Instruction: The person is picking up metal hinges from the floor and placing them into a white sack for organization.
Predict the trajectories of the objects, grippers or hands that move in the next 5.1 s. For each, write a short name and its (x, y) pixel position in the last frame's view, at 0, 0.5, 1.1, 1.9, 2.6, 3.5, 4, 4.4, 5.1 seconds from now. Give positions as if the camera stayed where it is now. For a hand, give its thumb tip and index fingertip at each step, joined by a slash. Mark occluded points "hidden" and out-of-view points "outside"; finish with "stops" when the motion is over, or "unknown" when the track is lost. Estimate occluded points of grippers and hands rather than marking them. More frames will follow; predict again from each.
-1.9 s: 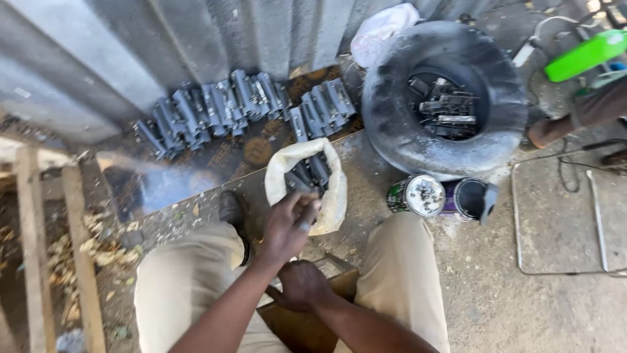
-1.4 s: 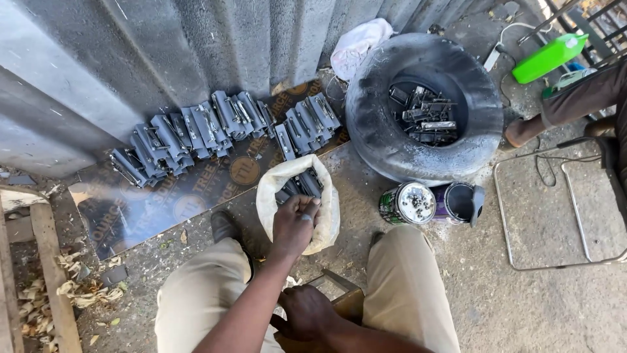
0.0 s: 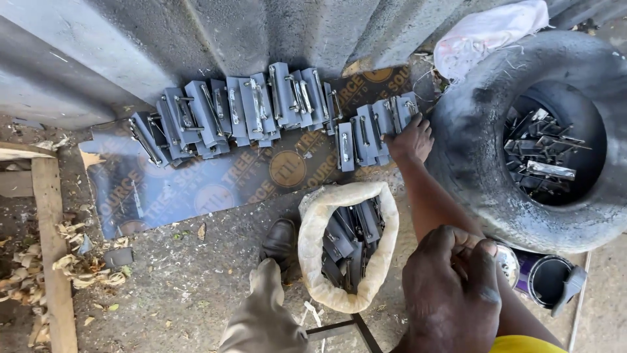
bunch of grey metal hinges: (406, 113) (401, 113) (428, 184) (464, 241) (440, 234) (421, 232) (366, 224) (357, 208) hidden
left hand: (486, 245)/(480, 257) (469, 234)/(468, 244) (436, 200)/(363, 202) (444, 205)/(420, 224) (456, 223)/(423, 224) (397, 169)/(393, 191) (339, 193)/(332, 170) (342, 185)/(341, 176) (345, 191)/(346, 189)
right hand: (382, 136)/(423, 114) (390, 136)/(407, 127) (434, 211)/(462, 212) (493, 268)/(485, 233) (466, 233)/(450, 206) (419, 224)/(408, 212) (355, 256)/(387, 202) (336, 213)/(349, 187) (331, 217)/(343, 192)

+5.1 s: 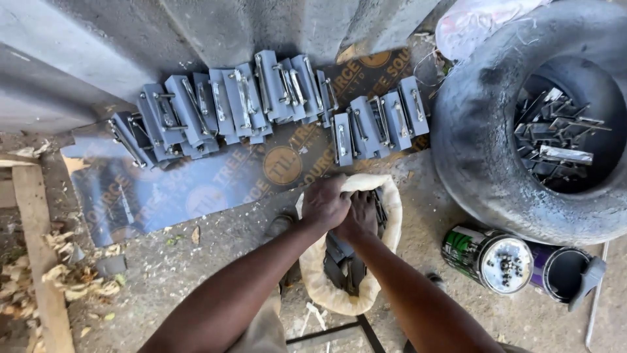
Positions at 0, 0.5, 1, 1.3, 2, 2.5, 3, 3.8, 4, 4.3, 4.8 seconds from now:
white woven sack: (349, 245) (349, 244) (349, 241) (349, 241) (349, 241) (349, 241) (349, 241) (349, 241) (354, 247) (369, 246) (370, 244)
bunch of grey metal hinges: (412, 106) (412, 106) (401, 104) (436, 91) (423, 92) (403, 87) (412, 86) (375, 160) (397, 182) (403, 229) (395, 221)
left hand: (345, 192)/(345, 189) (337, 199)/(332, 186) (339, 196)/(331, 186) (347, 191)/(331, 166) (356, 184)/(344, 165) (357, 187)/(345, 169) (356, 182)/(344, 163) (389, 193)/(367, 162) (393, 219)/(384, 170) (372, 239)/(405, 213) (415, 224)/(400, 228)
right hand: (331, 219)/(344, 191) (414, 127)/(398, 129) (393, 129)/(410, 116) (434, 113)/(444, 105) (419, 110)/(434, 104) (383, 116)/(415, 97) (410, 102)/(424, 95) (384, 226)/(408, 215) (407, 246)/(412, 233) (434, 250)/(435, 249) (434, 247)/(436, 249)

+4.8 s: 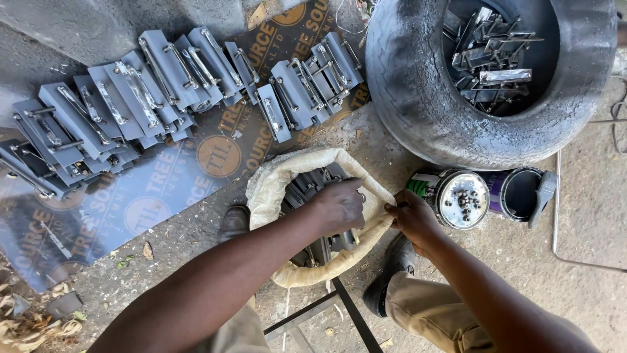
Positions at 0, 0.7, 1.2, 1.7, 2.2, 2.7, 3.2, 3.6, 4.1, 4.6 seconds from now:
left hand: (359, 187)/(344, 194) (365, 204)/(351, 216) (362, 202)/(353, 217) (372, 200)/(352, 218) (375, 197)/(356, 215) (380, 205)/(367, 216) (381, 220)/(371, 220) (381, 227)/(374, 219) (368, 230)/(367, 220) (369, 223)/(357, 196)
right hand: (386, 204)/(390, 205) (385, 209)/(390, 209) (381, 211)/(386, 211) (379, 212)/(385, 212) (378, 213)/(384, 213) (378, 213)/(383, 211) (377, 214)/(383, 212) (376, 217)/(383, 214) (376, 215)/(383, 213) (371, 214)/(381, 212)

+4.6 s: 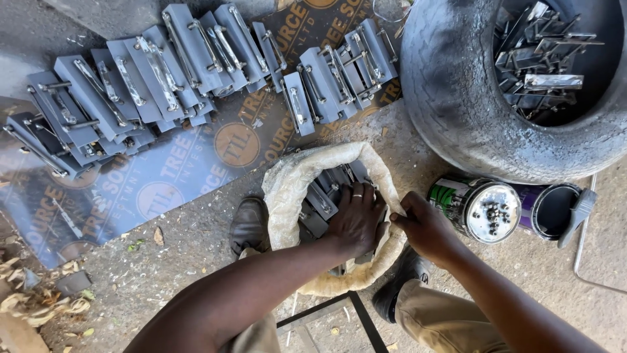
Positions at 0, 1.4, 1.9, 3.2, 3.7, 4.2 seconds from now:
bunch of grey metal hinges: (311, 93) (311, 93) (310, 103) (361, 109) (356, 184) (362, 175)
left hand: (387, 228)/(377, 198) (333, 129)/(328, 125) (308, 112)/(299, 113) (329, 84)/(359, 96) (334, 154)/(335, 142) (352, 145)/(358, 138)
right hand: (392, 219)/(402, 217) (337, 97)/(344, 82) (327, 100)/(328, 95) (328, 145)/(356, 103) (358, 223)/(350, 189) (348, 199)/(372, 167)

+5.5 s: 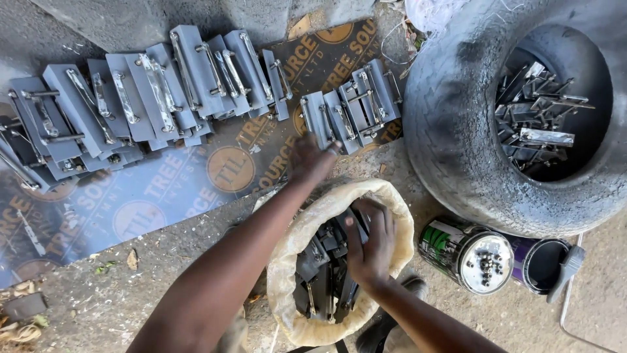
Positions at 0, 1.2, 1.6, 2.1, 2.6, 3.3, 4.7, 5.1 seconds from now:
white woven sack: (338, 262) (338, 262) (338, 262) (338, 262) (338, 262) (338, 262) (323, 259) (322, 262)
bunch of grey metal hinges: (328, 122) (308, 139) (321, 143) (333, 135) (329, 133) (399, 157) (293, 276) (296, 284)
single grey metal hinge: hidden hidden hidden hidden (306, 129) (290, 133) (274, 148) (274, 148)
left hand: (343, 137)/(321, 142) (274, 127)/(281, 125) (311, 136)/(309, 129) (324, 136)/(311, 134) (310, 137)/(298, 127) (308, 143)/(285, 128) (276, 265)/(276, 268) (265, 261)/(264, 266)
right hand: (346, 215)/(351, 203) (313, 130)/(332, 122) (320, 121)/(338, 115) (317, 134)/(357, 101) (324, 138)/(349, 102) (398, 147)/(392, 140) (279, 274)/(283, 255) (272, 288)/(277, 254)

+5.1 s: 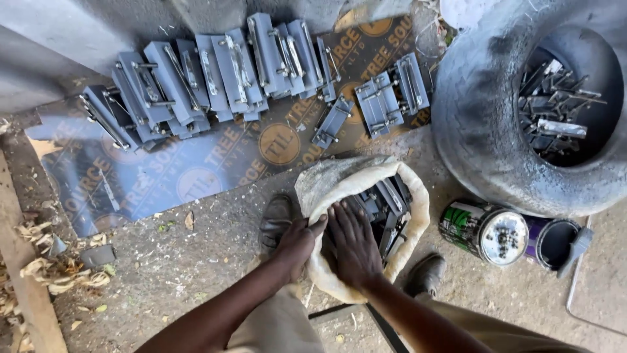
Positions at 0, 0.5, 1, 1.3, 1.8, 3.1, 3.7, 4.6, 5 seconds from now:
white woven sack: (364, 226) (364, 228) (361, 232) (361, 232) (361, 232) (359, 218) (380, 226) (382, 224) (386, 240)
single grey metal hinge: (332, 123) (332, 123) (338, 119) (332, 130) (330, 122) (422, 206) hidden hidden hidden
grey metal hinge with bolts: (373, 108) (373, 108) (371, 110) (356, 134) (369, 116) (424, 201) hidden hidden hidden
left hand: (325, 215)/(317, 225) (304, 180)/(303, 199) (335, 133)/(317, 123) (333, 140)/(333, 142) (335, 142)/(327, 122) (418, 220)/(397, 189) (424, 252)/(414, 217) (420, 227)/(418, 204) (412, 252)/(405, 218)
right hand: (324, 243)/(330, 213) (375, 182)/(371, 184) (367, 123)/(385, 109) (359, 133)/(370, 133) (376, 102)/(386, 93) (404, 243)/(406, 237) (437, 250)/(435, 237) (439, 248)/(434, 235) (420, 260)/(411, 265)

